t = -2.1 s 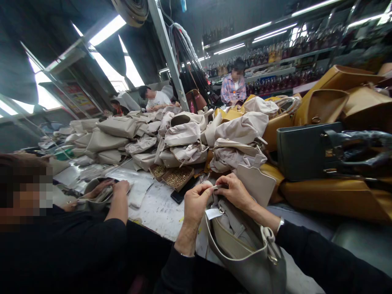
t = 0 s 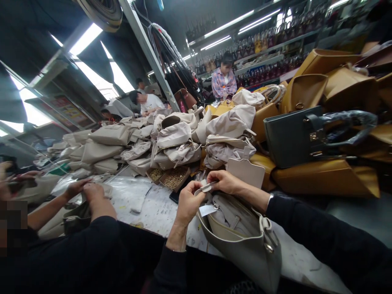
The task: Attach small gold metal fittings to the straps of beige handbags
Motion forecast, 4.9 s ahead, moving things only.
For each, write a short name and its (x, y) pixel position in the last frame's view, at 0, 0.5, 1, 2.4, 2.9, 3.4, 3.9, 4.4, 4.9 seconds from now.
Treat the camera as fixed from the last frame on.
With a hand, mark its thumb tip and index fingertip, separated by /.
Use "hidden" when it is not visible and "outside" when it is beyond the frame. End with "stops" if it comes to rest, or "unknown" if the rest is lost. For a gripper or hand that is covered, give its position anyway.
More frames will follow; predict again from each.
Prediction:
beige handbag with buckle strap: (240, 235) (238, 233) (233, 232) (212, 205) (209, 207) (204, 210) (224, 231) (237, 234) (239, 239)
left hand: (206, 193)/(204, 191) (202, 190)/(199, 189) (198, 195)/(197, 193) (210, 203)/(210, 206) unknown
right hand: (207, 190)/(209, 186) (204, 192)/(206, 186) (202, 194)/(195, 184) (180, 185)/(180, 181) (177, 187)/(178, 183) (161, 187)/(164, 186) (193, 185)/(200, 184) (210, 201)/(215, 207) (207, 209)/(213, 213)

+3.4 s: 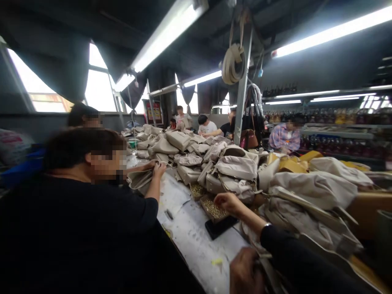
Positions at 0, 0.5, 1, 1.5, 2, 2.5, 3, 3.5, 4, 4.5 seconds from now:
beige handbag with buckle strap: (269, 274) outside outside outside outside outside outside outside outside outside
left hand: (264, 265)/(264, 257) (271, 270)/(285, 272) outside outside outside outside outside outside outside outside
right hand: (213, 206)/(215, 207) (284, 234)/(280, 237) (330, 277)/(324, 289) (335, 288)/outside outside outside outside outside outside outside

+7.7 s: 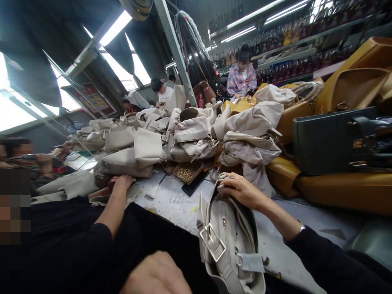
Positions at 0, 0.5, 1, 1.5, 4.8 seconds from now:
left hand: outside/(173, 290) (208, 190)/(212, 188) (225, 205)/(234, 212) (226, 195)/(225, 187) unknown
right hand: (221, 189)/(220, 192) (228, 196)/(227, 193) (231, 178)/(229, 181) (226, 186)/(222, 186) unknown

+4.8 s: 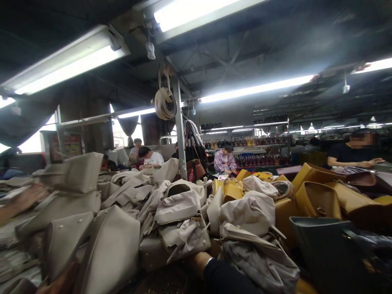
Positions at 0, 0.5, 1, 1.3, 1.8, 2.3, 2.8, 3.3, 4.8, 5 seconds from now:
small gold metal fitting: hidden hidden hidden (236, 292) outside outside outside outside hidden hidden

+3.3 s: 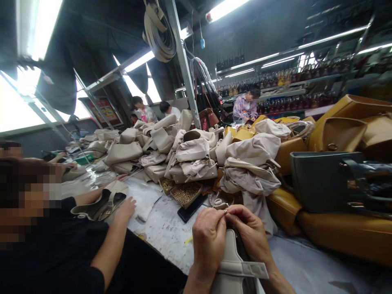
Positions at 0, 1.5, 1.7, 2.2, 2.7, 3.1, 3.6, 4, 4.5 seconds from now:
beige handbag with buckle strap: (236, 265) (231, 271) (232, 270) (234, 271) (252, 278) (243, 280) stops
left hand: (221, 215)/(228, 215) (222, 210)/(224, 213) (223, 212)/(225, 205) (224, 209)/(230, 201) (229, 208)/(228, 204) (229, 214)/(227, 211) (231, 215)/(230, 212) (233, 216)/(232, 213) (229, 216)/(229, 213)
right hand: (227, 215)/(228, 215) (231, 230)/(231, 237) (234, 228)/(233, 234) (235, 224)/(234, 228) (238, 222)/(235, 225) (239, 221)/(230, 225) (241, 222)/(231, 224) (242, 222)/(233, 226) (231, 221)/(234, 215)

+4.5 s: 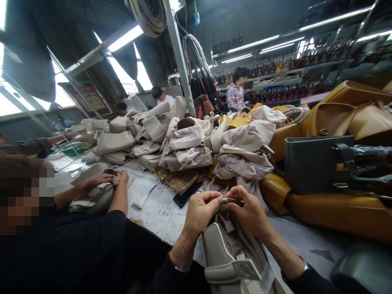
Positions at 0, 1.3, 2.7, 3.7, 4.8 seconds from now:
left hand: (223, 200)/(222, 197) (214, 208)/(218, 193) (218, 199)/(218, 191) (218, 199)/(217, 191) (219, 200)/(223, 196)
right hand: (225, 205)/(228, 199) (224, 201)/(221, 200) (222, 196)/(220, 196) (223, 199)/(222, 197) (223, 201)/(221, 199)

